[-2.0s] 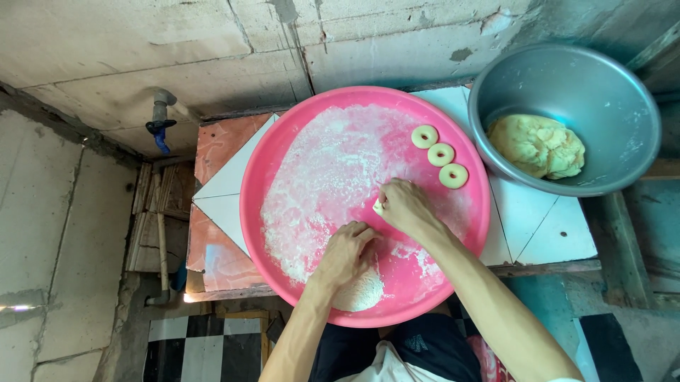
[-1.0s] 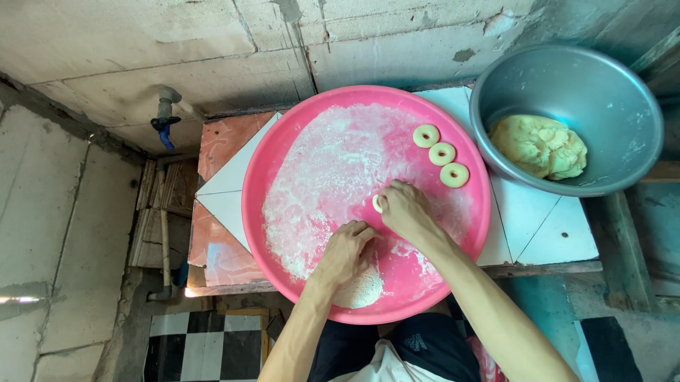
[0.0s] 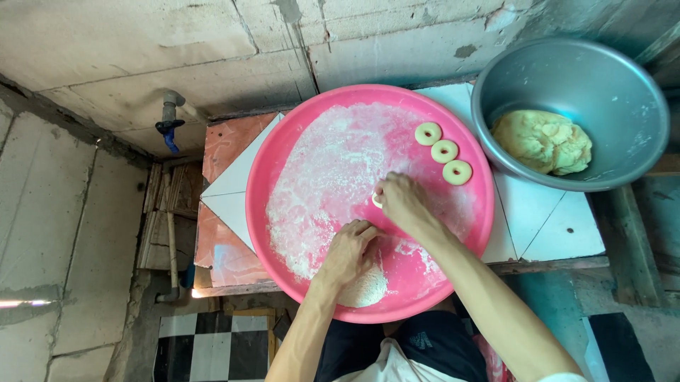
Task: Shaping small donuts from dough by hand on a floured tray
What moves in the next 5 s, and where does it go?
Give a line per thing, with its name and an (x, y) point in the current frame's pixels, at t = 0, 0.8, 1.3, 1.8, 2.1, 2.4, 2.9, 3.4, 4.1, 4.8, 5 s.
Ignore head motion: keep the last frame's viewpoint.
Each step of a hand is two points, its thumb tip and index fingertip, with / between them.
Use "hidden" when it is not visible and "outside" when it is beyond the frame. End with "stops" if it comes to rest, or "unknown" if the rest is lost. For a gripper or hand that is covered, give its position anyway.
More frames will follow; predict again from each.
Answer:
right hand: (385, 203)/(381, 199) (379, 205)/(380, 198) (392, 213)/(391, 214) (380, 200)/(376, 199) (389, 225)/(382, 215) (381, 203)/(389, 183) (385, 216)/(383, 211) (378, 201)/(381, 193) (386, 201)/(390, 188) (384, 209)/(387, 204) (377, 196)/(380, 183)

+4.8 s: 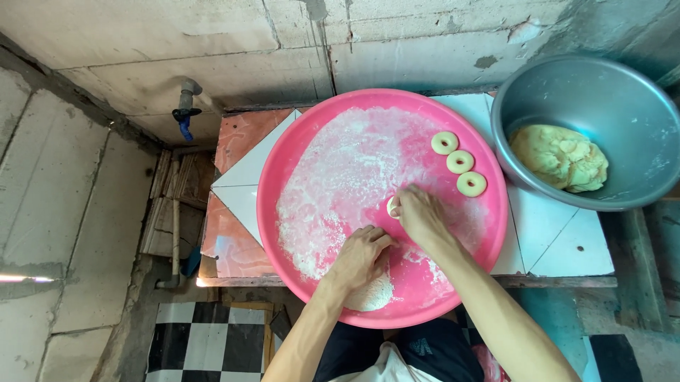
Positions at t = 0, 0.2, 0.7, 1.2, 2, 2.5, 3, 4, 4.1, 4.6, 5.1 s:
right hand: (395, 213)/(398, 209) (388, 200)/(393, 187) (402, 229)/(393, 219) (393, 201)/(390, 200) (395, 202)/(397, 195) (405, 229)/(400, 227) (394, 209)/(391, 209) (398, 229)/(395, 208) (399, 217)/(395, 211) (394, 208)/(397, 187) (401, 212)/(395, 208)

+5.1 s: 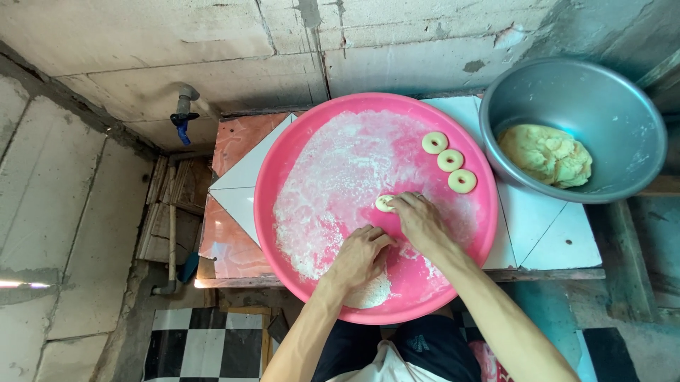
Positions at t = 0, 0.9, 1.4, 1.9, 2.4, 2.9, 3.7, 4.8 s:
left hand: (389, 249)/(393, 249) (390, 247)/(393, 248) (390, 247)/(394, 247) (393, 251)/(394, 252) (392, 265)/(388, 263) (394, 233)/(390, 222) (401, 208)/(389, 201) (390, 219)/(394, 214)
right hand: (397, 210)/(390, 207) (391, 232)/(386, 215) (387, 219)/(400, 200) (393, 224)/(389, 211) (384, 213)/(396, 192) (468, 212)/(467, 210) (483, 221)/(501, 195) (484, 222)/(505, 202)

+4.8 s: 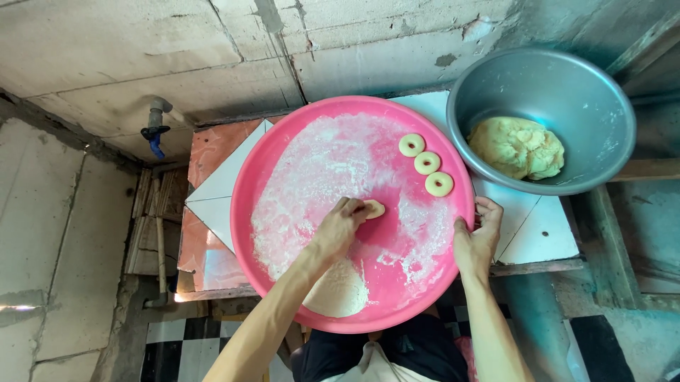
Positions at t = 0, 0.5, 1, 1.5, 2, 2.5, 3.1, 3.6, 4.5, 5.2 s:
small piece of pale dough: (372, 209) (374, 207) (372, 213) (375, 210) (381, 200) (377, 212) (382, 209) (378, 225) (387, 208) (373, 218)
left hand: (367, 222)/(371, 217) (375, 209)/(367, 197) (375, 220)/(363, 205) (377, 227)/(377, 211) (377, 201)/(374, 193) (374, 220)/(374, 217) (379, 213)/(382, 205) (380, 240)/(374, 211) (386, 207)/(379, 194) (363, 218)/(364, 200)

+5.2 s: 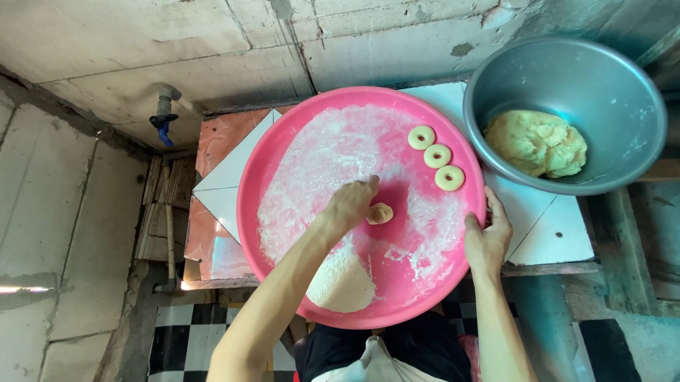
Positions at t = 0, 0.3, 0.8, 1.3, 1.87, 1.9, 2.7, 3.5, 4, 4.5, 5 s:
small piece of pale dough: (379, 213) (385, 205) (387, 205) (373, 207) (380, 207) (381, 207) (389, 205) (395, 204) (377, 214) (375, 206) (379, 199)
left hand: (369, 213)/(371, 195) (380, 206)/(375, 206) (379, 204)/(378, 189) (364, 213)/(366, 211) (374, 200)/(375, 201) (373, 199)/(373, 201) (387, 200)/(383, 203) (388, 212)/(390, 200) (380, 219)/(370, 214) (382, 214)/(377, 206) (374, 195)/(375, 193)

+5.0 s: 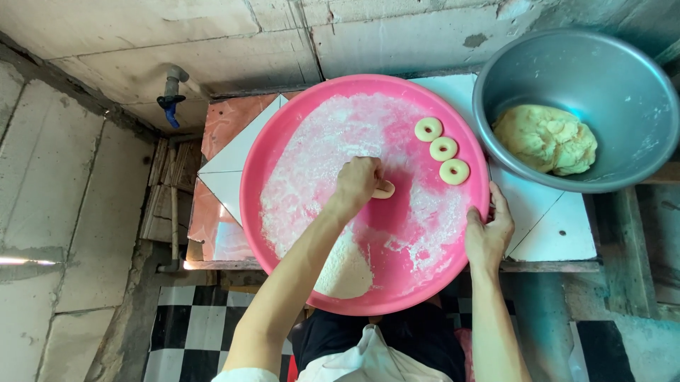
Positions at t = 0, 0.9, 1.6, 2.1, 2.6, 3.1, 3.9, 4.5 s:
small piece of pale dough: (382, 189) (387, 192) (391, 198) (388, 205) (387, 206) (392, 207) (390, 204) (384, 208)
left hand: (378, 185)/(378, 183) (384, 189)/(379, 189) (396, 197)/(390, 193) (384, 204)/(384, 188) (380, 219)/(383, 213) (394, 209)/(387, 193) (388, 200)/(388, 194) (372, 217)/(376, 214)

